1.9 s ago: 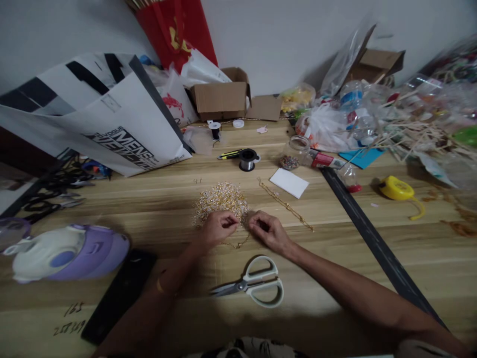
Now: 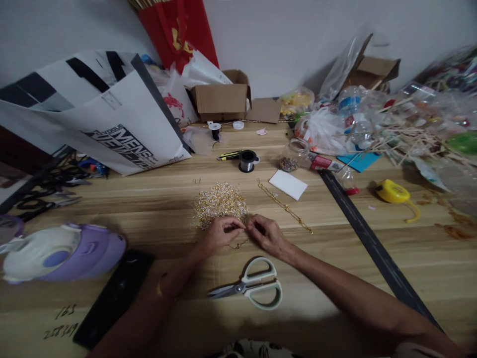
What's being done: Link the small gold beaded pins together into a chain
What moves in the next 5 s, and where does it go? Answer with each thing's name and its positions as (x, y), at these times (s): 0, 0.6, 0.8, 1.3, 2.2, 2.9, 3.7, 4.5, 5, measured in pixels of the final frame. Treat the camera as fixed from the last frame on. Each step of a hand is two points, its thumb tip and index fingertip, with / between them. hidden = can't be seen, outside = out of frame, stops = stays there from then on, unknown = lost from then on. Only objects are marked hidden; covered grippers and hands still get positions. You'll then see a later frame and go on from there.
left hand: (242, 231)/(244, 231) (240, 228)/(242, 227) (238, 225)/(240, 227) (225, 212)/(230, 212) (233, 215)/(235, 218) (235, 217)/(238, 216) (232, 210)/(235, 212) (236, 217)/(238, 219) (235, 213)/(236, 217)

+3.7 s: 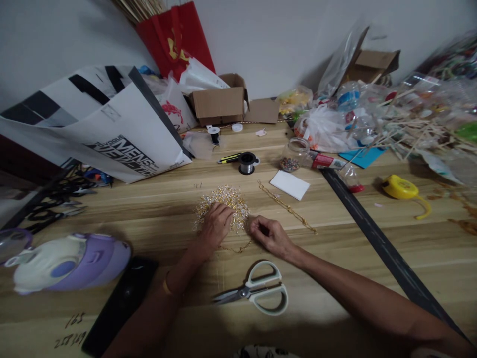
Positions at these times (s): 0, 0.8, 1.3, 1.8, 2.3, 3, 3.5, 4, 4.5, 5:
left hand: (233, 214)/(237, 215) (238, 220)/(240, 223) (236, 216)/(238, 220) (235, 218)/(237, 221) (234, 219)/(239, 220) (223, 211)/(224, 213) (218, 210)/(220, 211) (239, 215)/(240, 218) stops
right hand: (251, 230)/(253, 234) (251, 230)/(253, 234) (253, 225)/(256, 229) (254, 223)/(257, 227) (255, 221)/(258, 225) (253, 222)/(257, 227) stops

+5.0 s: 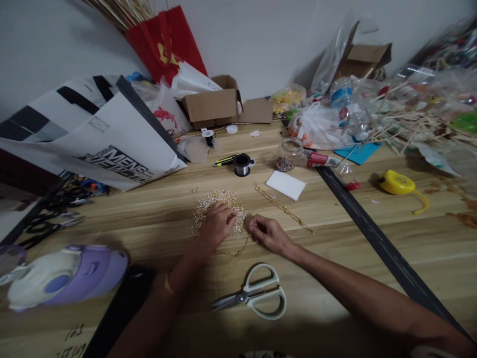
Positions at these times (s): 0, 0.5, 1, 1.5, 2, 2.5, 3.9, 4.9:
left hand: (235, 217)/(236, 221) (235, 229)/(236, 230) (237, 231)/(238, 231) (233, 231)/(238, 231) (236, 232)/(238, 229) (238, 234)/(241, 231) (240, 234)/(242, 233) (241, 235)/(243, 237)

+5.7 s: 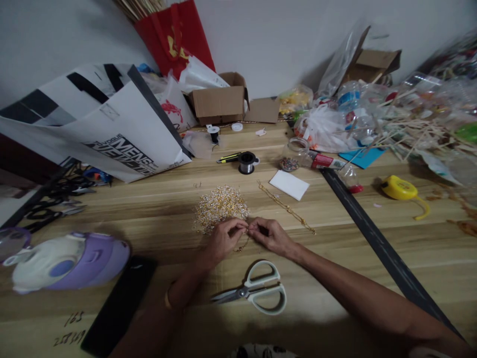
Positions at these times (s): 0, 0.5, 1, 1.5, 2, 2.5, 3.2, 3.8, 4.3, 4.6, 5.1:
short gold beaded chain: (240, 249) (240, 248) (240, 248) (240, 249) (241, 249) (241, 246) (248, 234) hidden hidden hidden (234, 258)
left hand: (245, 230)/(248, 230) (245, 229)/(249, 228) (245, 228)/(247, 226) (245, 229)/(248, 227) (244, 230)/(248, 229) (245, 230)/(249, 228) (248, 239)/(244, 239) (246, 243)/(244, 248) (243, 250)/(243, 255) (241, 253)/(242, 256) (226, 212)/(227, 217)
right hand: (249, 233)/(251, 235) (250, 230)/(249, 223) (254, 232)/(252, 226) (248, 233)/(249, 233) (249, 233)/(249, 234) (250, 231)/(249, 234) (253, 222)/(255, 227) (252, 228)/(254, 232) (250, 240)/(248, 242) (248, 242)/(248, 245) (248, 243)/(247, 246)

